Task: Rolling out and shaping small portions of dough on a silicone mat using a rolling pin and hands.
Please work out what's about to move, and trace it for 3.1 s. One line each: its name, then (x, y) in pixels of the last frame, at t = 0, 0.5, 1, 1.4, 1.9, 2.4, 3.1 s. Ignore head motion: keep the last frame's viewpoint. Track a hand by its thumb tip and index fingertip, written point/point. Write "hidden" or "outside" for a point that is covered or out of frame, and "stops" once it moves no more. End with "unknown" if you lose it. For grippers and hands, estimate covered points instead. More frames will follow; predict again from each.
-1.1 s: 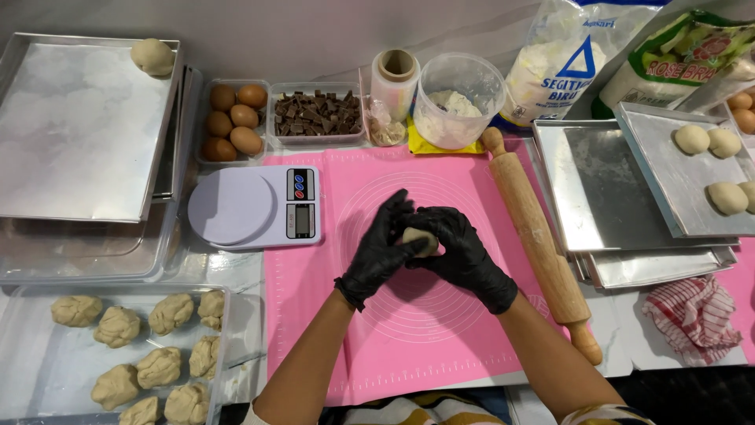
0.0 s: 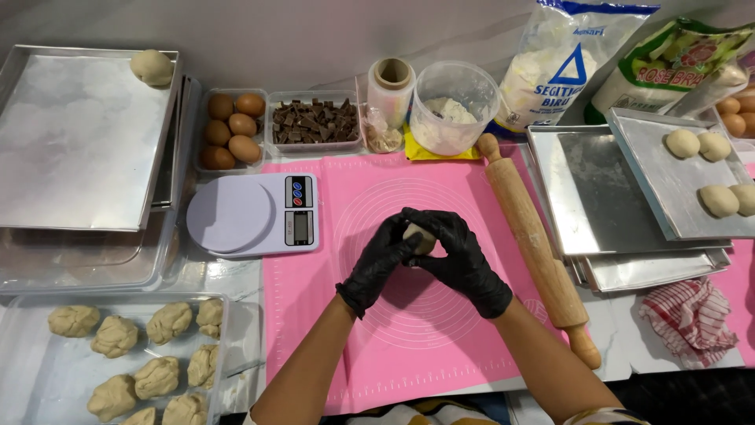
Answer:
small smooth dough ball: (419, 238) (423, 248) (429, 250) (426, 252) (424, 252) (420, 246) hidden
left hand: (423, 235)/(412, 208) (427, 240)/(428, 225) (436, 252)/(436, 237) (433, 258)/(435, 232) (430, 252)/(428, 239) (428, 247)/(420, 234) (360, 209)/(364, 200)
right hand: (402, 257)/(410, 215) (399, 279)/(405, 220) (402, 267)/(405, 231) (403, 284)/(402, 230) (395, 283)/(399, 220) (393, 267)/(404, 218) (402, 246)/(398, 210)

